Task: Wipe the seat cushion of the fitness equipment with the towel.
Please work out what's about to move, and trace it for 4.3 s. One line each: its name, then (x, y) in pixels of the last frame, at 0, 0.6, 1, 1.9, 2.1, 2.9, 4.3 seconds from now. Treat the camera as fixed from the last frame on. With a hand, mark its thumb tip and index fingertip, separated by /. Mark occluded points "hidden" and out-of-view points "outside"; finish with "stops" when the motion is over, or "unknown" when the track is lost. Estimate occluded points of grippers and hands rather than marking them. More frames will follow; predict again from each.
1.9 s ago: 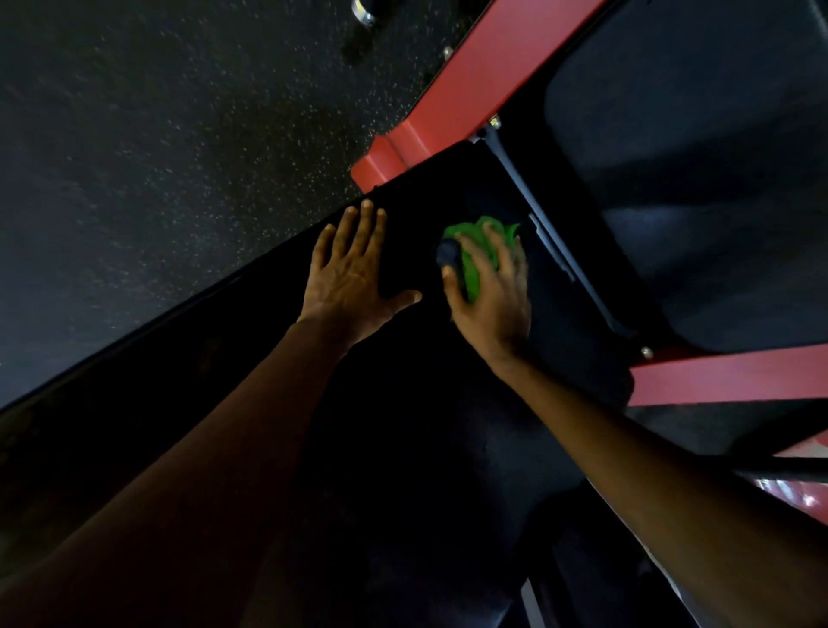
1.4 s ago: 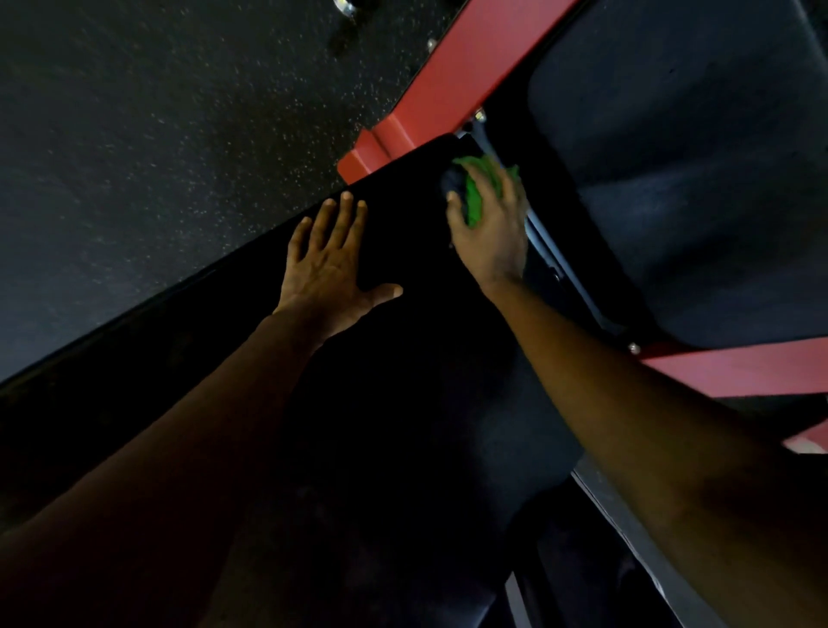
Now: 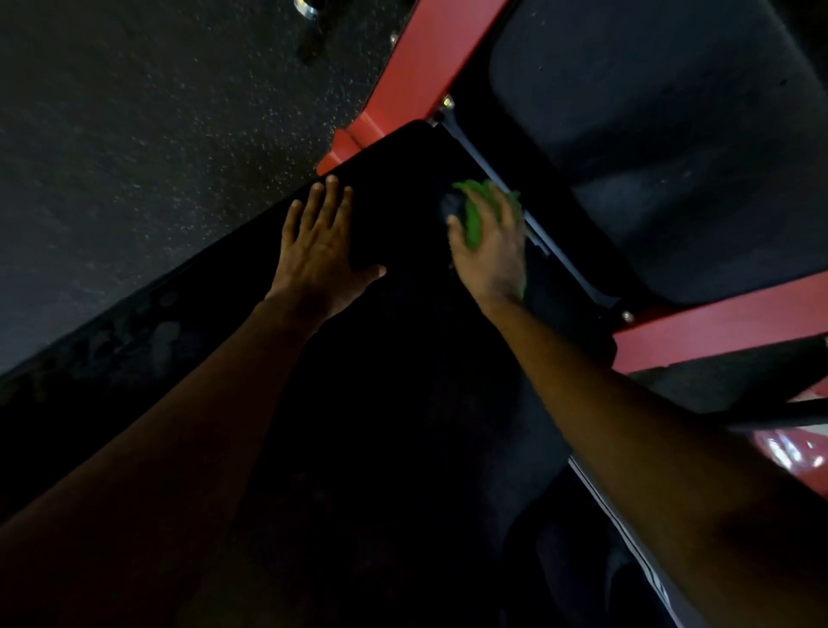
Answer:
green and dark grey towel: (481, 216) (445, 335) (484, 271) (481, 379) (527, 339) (562, 298) (561, 378)
left hand: (379, 263)/(339, 180) (400, 282)/(384, 218) (402, 281)/(385, 217) (428, 300)/(424, 245) (457, 323)/(457, 274) (479, 353)/(467, 292) (493, 363)/(478, 292)
right hand: (455, 222)/(468, 194) (417, 357)/(424, 318) (451, 273)/(472, 245) (464, 398)/(471, 361) (510, 351)/(521, 317) (543, 304)/(558, 280) (536, 385)/(553, 353)

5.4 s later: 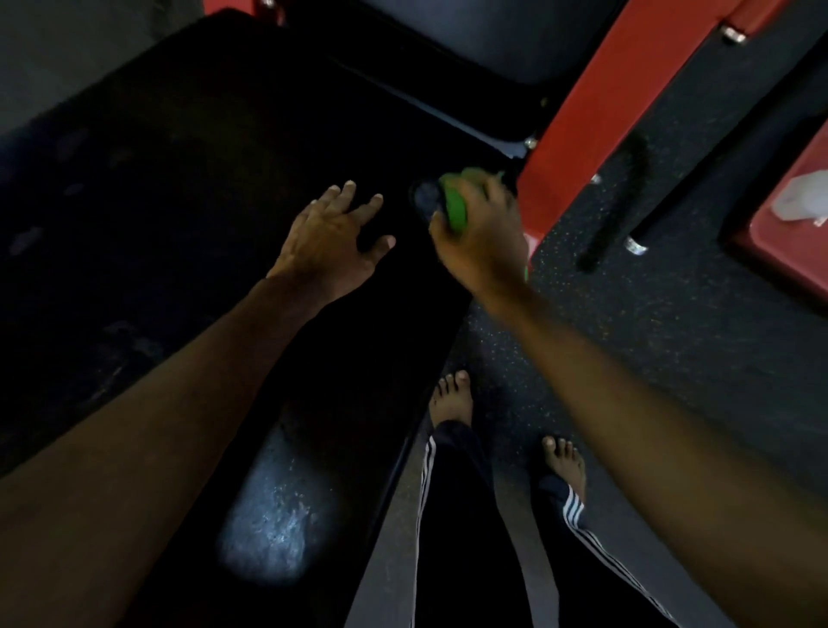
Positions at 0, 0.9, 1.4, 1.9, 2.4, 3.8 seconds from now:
green and dark grey towel: (454, 202) (469, 234) (467, 174) (457, 248) (479, 282) (475, 294)
left hand: (389, 235)/(376, 188) (422, 252)/(391, 196) (431, 257)/(399, 201) (408, 254)/(400, 219) (417, 265)/(404, 227) (419, 297)/(392, 258)
right hand: (440, 217)/(450, 183) (458, 240)/(465, 207) (460, 179)/(468, 156) (455, 246)/(458, 219) (471, 292)/(470, 256) (467, 299)/(466, 262)

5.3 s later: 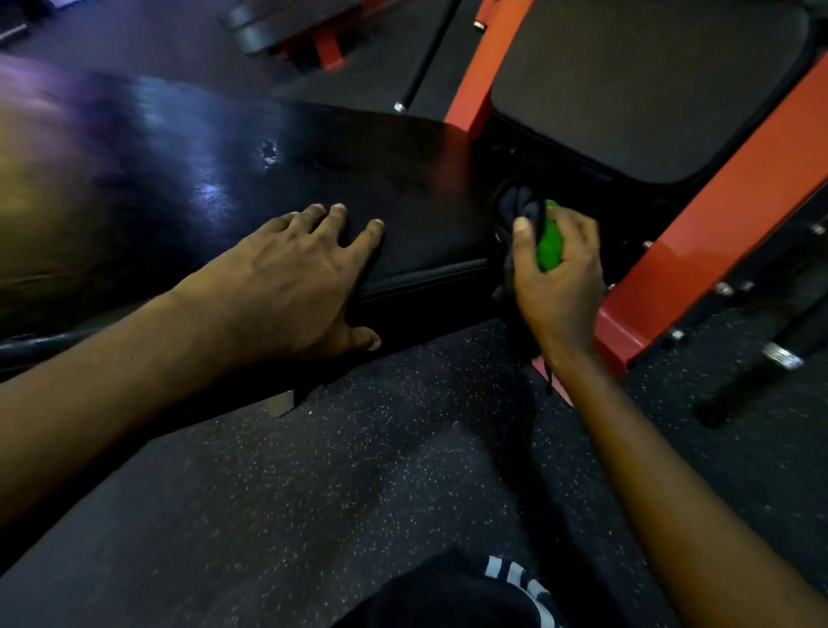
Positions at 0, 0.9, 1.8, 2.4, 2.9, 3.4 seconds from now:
green and dark grey towel: (536, 241) (360, 196) (279, 136) (308, 140) (302, 161) (312, 185)
left hand: (384, 340)/(379, 209) (311, 350)/(262, 202) (271, 343)/(209, 194) (274, 342)/(213, 196) (275, 344)/(212, 200) (275, 346)/(213, 205)
right hand: (519, 222)/(531, 214) (328, 182)/(354, 193) (252, 130)/(282, 145) (286, 135)/(310, 140) (276, 162)/(304, 164) (302, 192)/(336, 193)

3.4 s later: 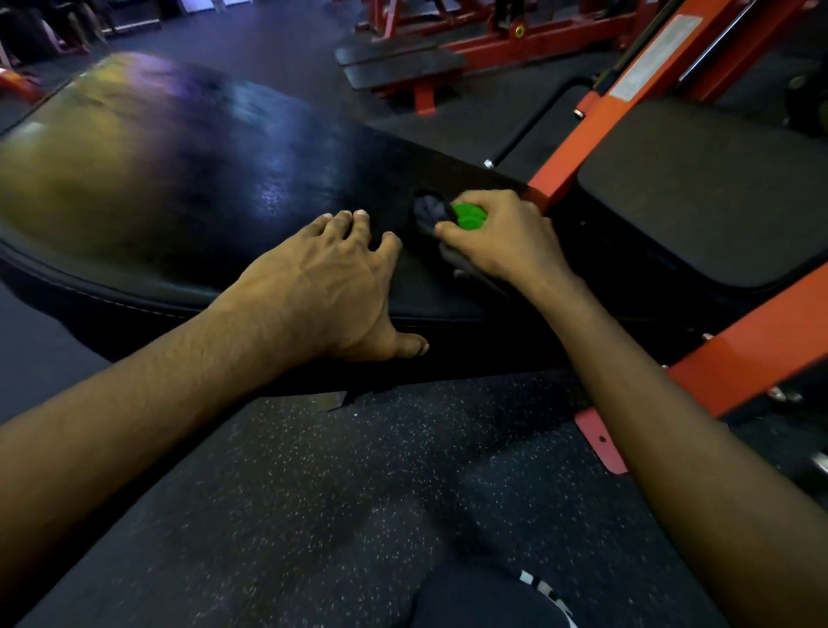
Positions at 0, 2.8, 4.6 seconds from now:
green and dark grey towel: (459, 224) (438, 279) (293, 293)
left hand: (426, 344)/(393, 225) (314, 351)/(285, 204) (94, 338)/(98, 186)
right hand: (452, 228)/(474, 234) (412, 246)/(428, 234) (255, 273)/(282, 243)

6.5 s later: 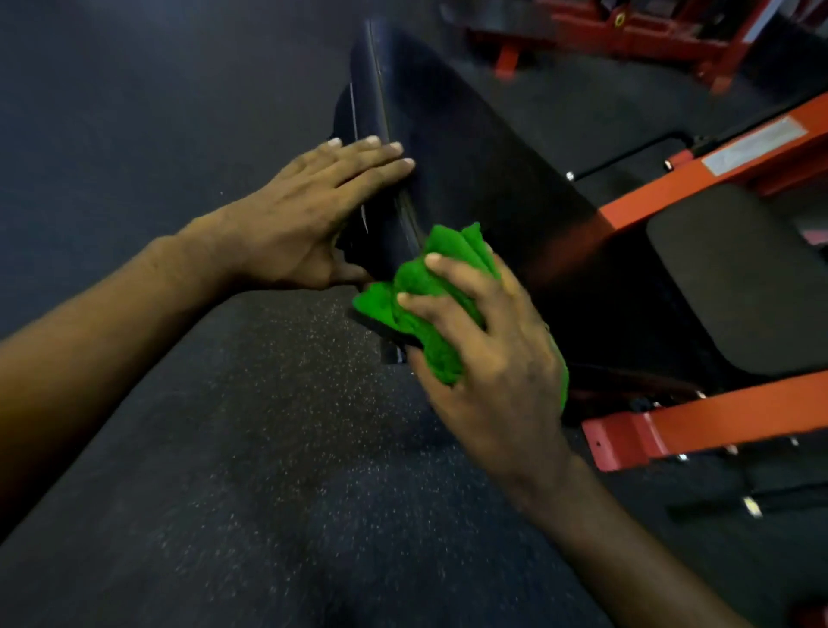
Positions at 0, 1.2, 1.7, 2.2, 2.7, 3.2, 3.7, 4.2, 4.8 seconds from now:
green and dark grey towel: (453, 308) (409, 211) (406, 173) (391, 139) (391, 145) (391, 146) (386, 109) (389, 83) (388, 67)
left hand: (374, 270)/(405, 161) (333, 168)/(368, 100) (387, 102)/(402, 76) (366, 77)/(393, 63) (374, 56)/(396, 59) (380, 43)/(404, 53) (383, 38)/(408, 51) (387, 30)/(415, 35) (386, 23)/(414, 33)
right hand: (421, 341)/(418, 298) (365, 227)/(364, 191) (363, 184)/(373, 144) (355, 139)/(369, 107) (355, 144)/(371, 111) (350, 149)/(372, 118) (343, 105)/(390, 79) (351, 85)/(397, 48) (354, 58)/(393, 36)

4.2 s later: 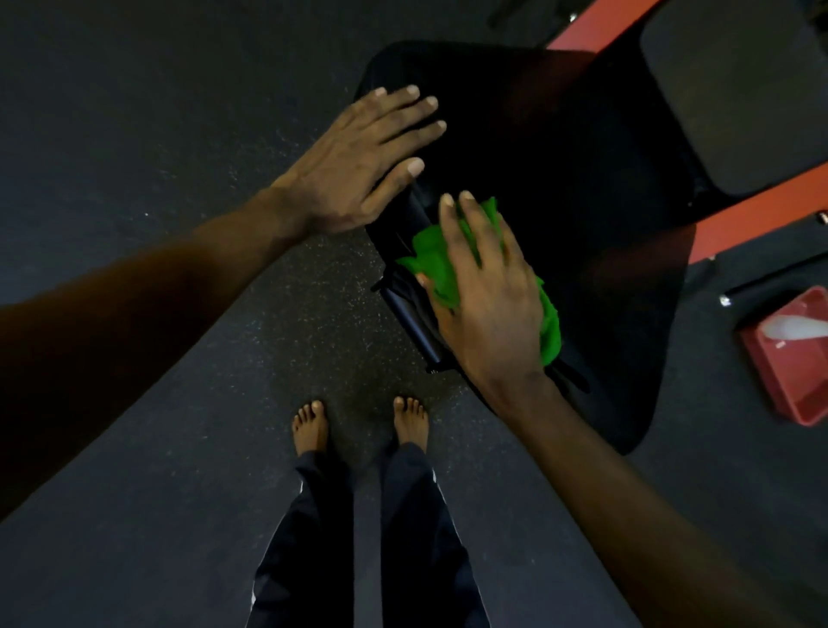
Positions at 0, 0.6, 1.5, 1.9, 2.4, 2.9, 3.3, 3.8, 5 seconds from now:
green and dark grey towel: (479, 276) (454, 235) (447, 241) (406, 168) (415, 186) (402, 167) (387, 120) (393, 150) (409, 87)
left hand: (417, 160)/(432, 117) (404, 139)/(421, 100) (373, 82)/(405, 80) (374, 63)/(408, 81) (389, 31)/(418, 59) (388, 34)/(422, 59) outside/(423, 62) (443, 25)/(463, 58) (442, 19)/(471, 56)
right hand: (428, 277)/(455, 206) (402, 226)/(427, 165) (404, 237)/(413, 167) (360, 164)/(372, 102) (367, 186)/(381, 114) (362, 157)/(382, 105) (350, 91)/(382, 59) (353, 132)/(394, 91) (406, 51)/(444, 61)

